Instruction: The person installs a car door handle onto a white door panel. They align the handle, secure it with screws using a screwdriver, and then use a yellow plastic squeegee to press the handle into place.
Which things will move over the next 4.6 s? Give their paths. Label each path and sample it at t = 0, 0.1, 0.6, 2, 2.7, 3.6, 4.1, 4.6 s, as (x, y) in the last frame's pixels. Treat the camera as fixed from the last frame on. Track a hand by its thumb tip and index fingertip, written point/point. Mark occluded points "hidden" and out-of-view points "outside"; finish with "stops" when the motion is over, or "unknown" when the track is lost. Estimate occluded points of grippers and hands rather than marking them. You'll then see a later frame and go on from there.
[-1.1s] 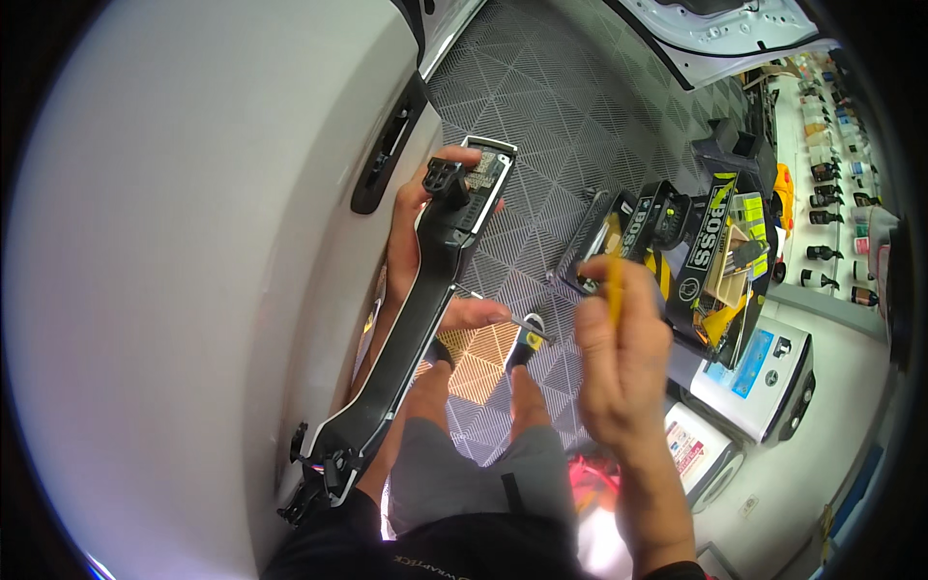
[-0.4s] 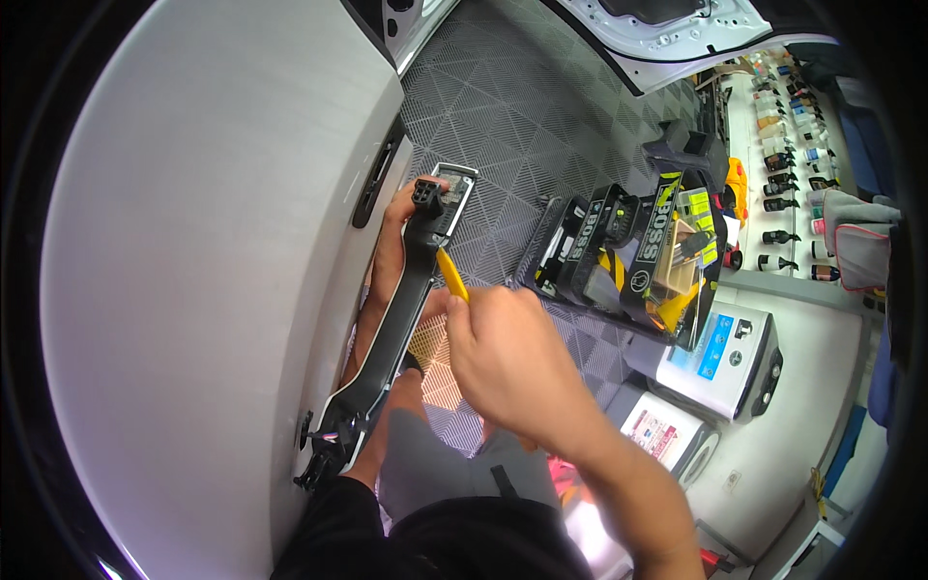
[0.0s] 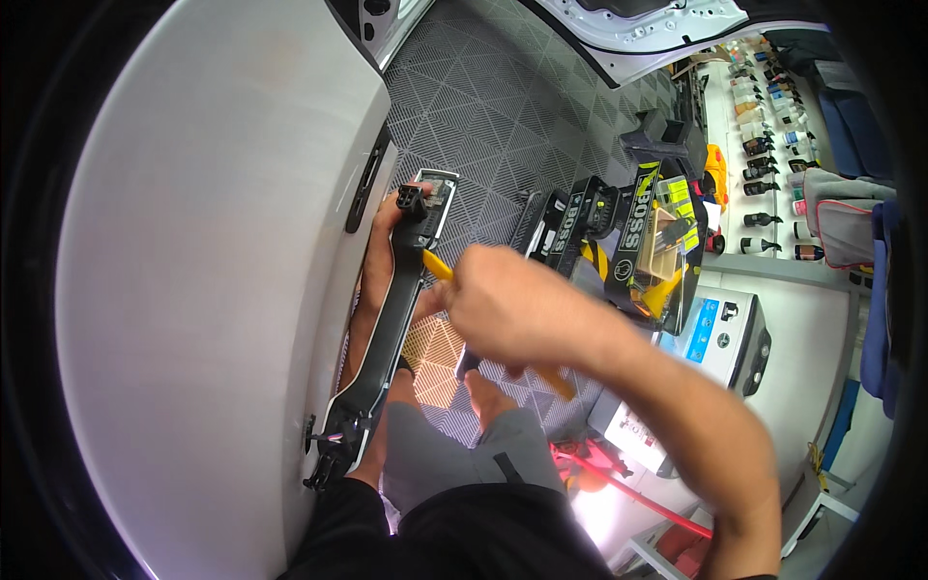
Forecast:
black and white car door handle: (390, 328) (389, 325) (390, 328) (376, 327) (379, 326) (371, 298) (373, 305) (380, 323)
yellow plastic pry tool: (490, 316) (507, 299) (527, 270) hidden hidden (478, 298) (478, 298) hidden
orange plastic pry tool: hidden hidden hidden hidden hidden (679, 292) (631, 307) (507, 247)
small silver screwdriver: hidden hidden (482, 311) (459, 288) (448, 297) hidden hidden (468, 292)
left hand: (435, 258)/(417, 197) (453, 281)/(413, 195) (463, 271)/(404, 194) (432, 242)/(387, 197) (427, 266)/(377, 216) (407, 272)/(334, 208) (403, 292)/(326, 215) (466, 286)/(375, 202)
right hand: (460, 317)/(466, 329) (474, 305)/(472, 322) (467, 282)/(478, 304) (457, 291)/(423, 280) (465, 310)/(435, 285) (515, 306)/(512, 280) (638, 314)/(638, 306) (526, 253)/(513, 247)

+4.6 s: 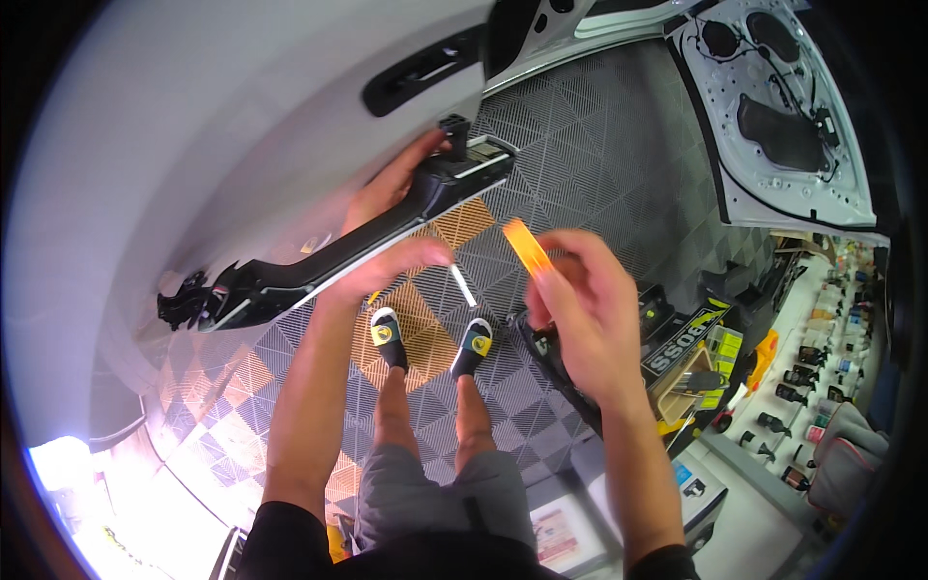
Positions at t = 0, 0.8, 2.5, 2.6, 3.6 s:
orange plastic pry tool: (534, 258) (443, 211) (485, 238) (484, 236) (434, 199)
left hand: (459, 268)/(433, 136) (466, 277)/(445, 147) (470, 264)/(454, 149) (470, 265)/(454, 150) (456, 226)/(439, 140)
right hand: (551, 283)/(542, 271) (464, 219)/(478, 240) (433, 205)/(470, 190) (438, 203)/(474, 188) (448, 201)/(459, 219)

